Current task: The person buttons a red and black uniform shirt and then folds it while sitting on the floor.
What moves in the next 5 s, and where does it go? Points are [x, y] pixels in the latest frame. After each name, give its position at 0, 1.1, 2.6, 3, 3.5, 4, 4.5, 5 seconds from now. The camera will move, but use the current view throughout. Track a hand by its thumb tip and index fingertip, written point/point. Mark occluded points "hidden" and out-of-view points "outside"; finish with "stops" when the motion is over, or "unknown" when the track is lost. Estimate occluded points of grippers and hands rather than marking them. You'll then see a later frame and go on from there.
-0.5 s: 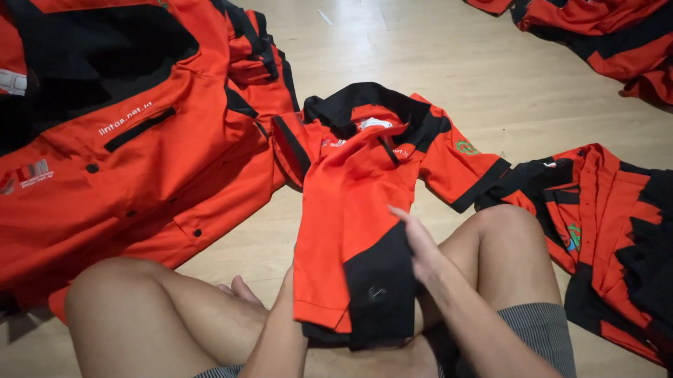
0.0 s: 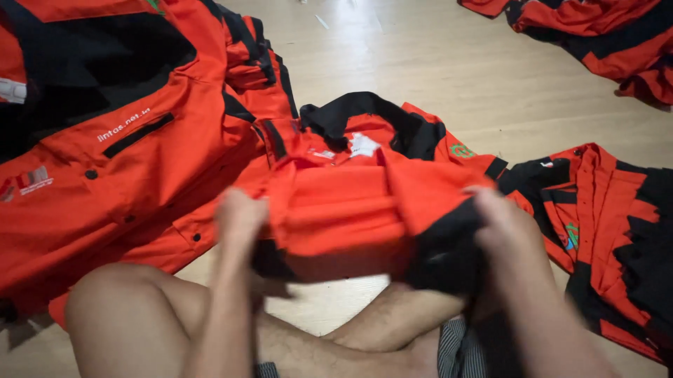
red and black uniform shirt: [363, 194] [359, 204] [370, 214] stops
left hand: [265, 203]/[257, 207] [322, 158]/[305, 131] [354, 275]/[336, 263] [338, 277]/[338, 272] [305, 244]/[306, 241] [301, 247]/[302, 245] [343, 255]/[340, 251] [345, 276]/[344, 273]
right hand: [478, 223]/[466, 193] [405, 162]/[423, 141] [371, 289]/[393, 260] [398, 257]/[398, 252] [365, 274]/[368, 258] [375, 263]/[377, 251] [368, 260]/[368, 257] [358, 271]/[360, 268]

